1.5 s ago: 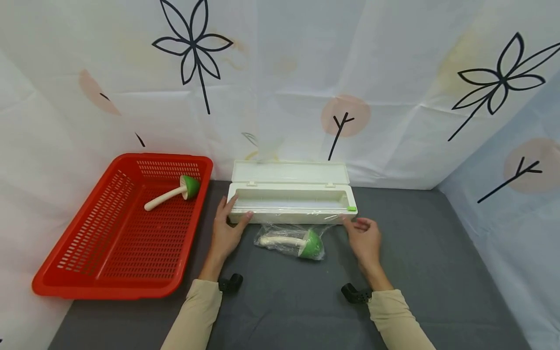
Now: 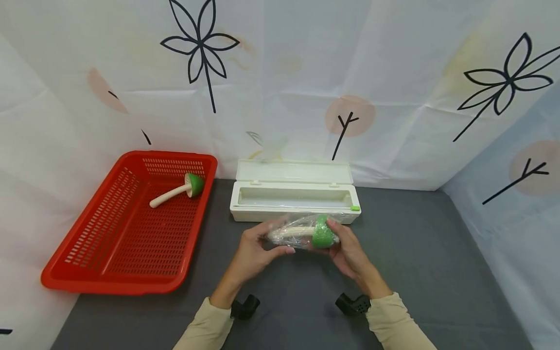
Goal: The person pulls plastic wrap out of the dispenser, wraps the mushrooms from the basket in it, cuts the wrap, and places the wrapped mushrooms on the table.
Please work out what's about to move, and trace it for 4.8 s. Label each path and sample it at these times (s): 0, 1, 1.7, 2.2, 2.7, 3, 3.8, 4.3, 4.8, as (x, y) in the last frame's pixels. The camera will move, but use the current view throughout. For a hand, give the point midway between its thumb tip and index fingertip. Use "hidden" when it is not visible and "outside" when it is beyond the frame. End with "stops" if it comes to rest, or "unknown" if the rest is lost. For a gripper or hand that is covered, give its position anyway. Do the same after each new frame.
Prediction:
green-capped toy mushroom in plastic wrap: (304, 232) (309, 243) (304, 238) (302, 246) (304, 240) (329, 235) (450, 232) stops
left hand: (287, 234) (297, 252) (300, 245) (291, 252) (261, 230) (194, 230) stops
right hand: (316, 226) (310, 227) (307, 224) (306, 243) (315, 243) (338, 240) (456, 237) (460, 236) (468, 227)

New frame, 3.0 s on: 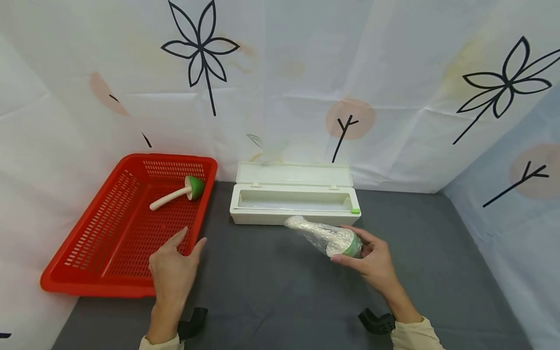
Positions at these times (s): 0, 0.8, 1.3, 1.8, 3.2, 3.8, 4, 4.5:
green-capped toy mushroom in plastic wrap: (328, 237) (451, 234) (449, 233) (447, 232) (454, 237) stops
clear plastic wrap sheet: hidden hidden hidden hidden (299, 206) (298, 206) (298, 203) (302, 186)
left hand: (194, 233) (193, 235) (192, 235) (193, 235) (256, 208) (253, 206) (253, 198) (253, 173)
right hand: (337, 243) (456, 240) (461, 239) (469, 230) (342, 214) (340, 211) (341, 204) (352, 179)

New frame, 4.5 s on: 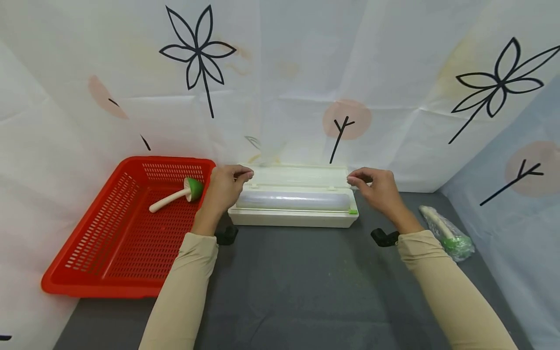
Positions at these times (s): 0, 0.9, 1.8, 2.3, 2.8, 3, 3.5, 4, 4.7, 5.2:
clear plastic wrap sheet: (299, 187) (301, 176) (301, 174) (303, 173) (305, 172) (305, 172) (307, 173) (304, 198) (296, 256) (294, 264)
left hand: (251, 174) (247, 161) (243, 156) (243, 156) (242, 153) (240, 153) (236, 155) (233, 184) (244, 249) (249, 298)
right hand: (348, 179) (356, 165) (364, 160) (369, 160) (374, 156) (377, 155) (388, 158) (389, 187) (351, 248) (347, 295)

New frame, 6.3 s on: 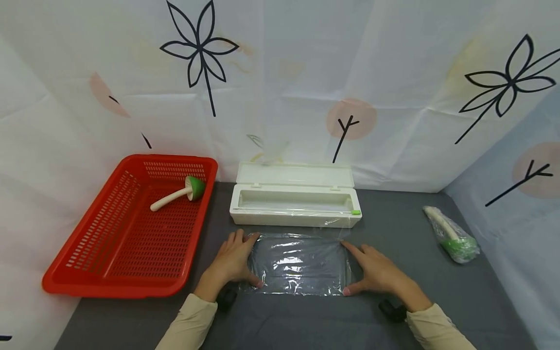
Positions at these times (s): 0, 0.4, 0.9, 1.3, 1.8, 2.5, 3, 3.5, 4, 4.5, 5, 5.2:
green-capped toy mushroom: (182, 192) (182, 192) (182, 192) (182, 192) (184, 192) (184, 191) (190, 165) (279, 226) (305, 269) stops
left hand: (259, 261) (258, 258) (243, 239) (176, 183) (164, 194) (167, 197) (173, 176) (258, 232) (290, 270) (288, 269) (252, 291) (248, 290)
right hand: (342, 268) (340, 271) (341, 275) (341, 275) (342, 274) (341, 275) (341, 274) (341, 275) (341, 275) (351, 270) (344, 299) (344, 296)

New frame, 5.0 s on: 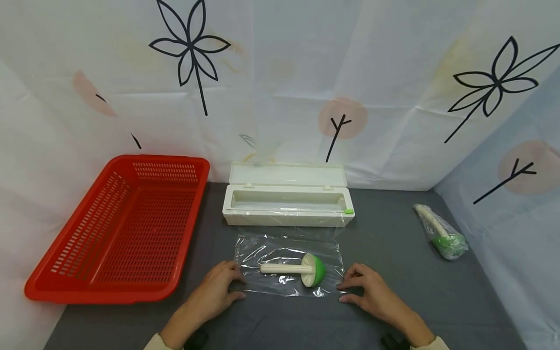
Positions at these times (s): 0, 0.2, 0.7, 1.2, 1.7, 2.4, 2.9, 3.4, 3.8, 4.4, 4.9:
green-capped toy mushroom: (297, 269) (297, 269) (297, 261) (292, 246) (295, 248) (292, 245) (296, 236) (296, 232) (297, 232) (293, 226) (294, 222)
clear plastic wrap sheet: (290, 258) (290, 258) (289, 256) (286, 245) (289, 245) (289, 240) (289, 233) (291, 228) (291, 227) (289, 223) (290, 219)
left hand: (245, 292) (240, 292) (241, 260) (239, 235) (249, 237) (244, 235) (251, 233) (251, 221) (255, 224) (256, 221) (254, 215)
right hand: (337, 298) (338, 296) (345, 272) (336, 233) (332, 235) (332, 238) (329, 232) (329, 228) (327, 223) (321, 223) (326, 218)

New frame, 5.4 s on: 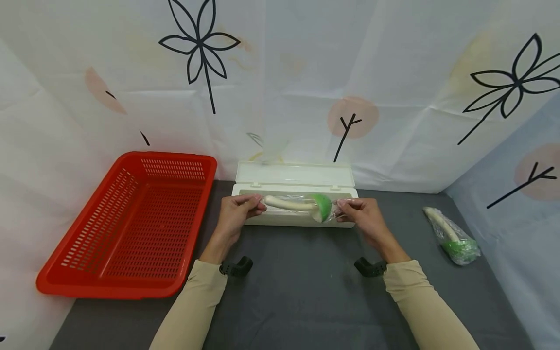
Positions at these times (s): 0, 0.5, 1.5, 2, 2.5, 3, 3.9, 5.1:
green-capped toy mushroom: (302, 206) (303, 189) (307, 176) (309, 175) (312, 172) (315, 171) (314, 219) (307, 263)
clear plastic wrap sheet: (298, 206) (299, 193) (302, 182) (304, 180) (306, 179) (308, 178) (305, 212) (302, 243)
left hand: (260, 197) (259, 179) (258, 162) (256, 161) (255, 157) (254, 153) (266, 222) (274, 245)
right hand: (337, 204) (340, 186) (349, 172) (356, 168) (362, 167) (369, 165) (350, 210) (328, 261)

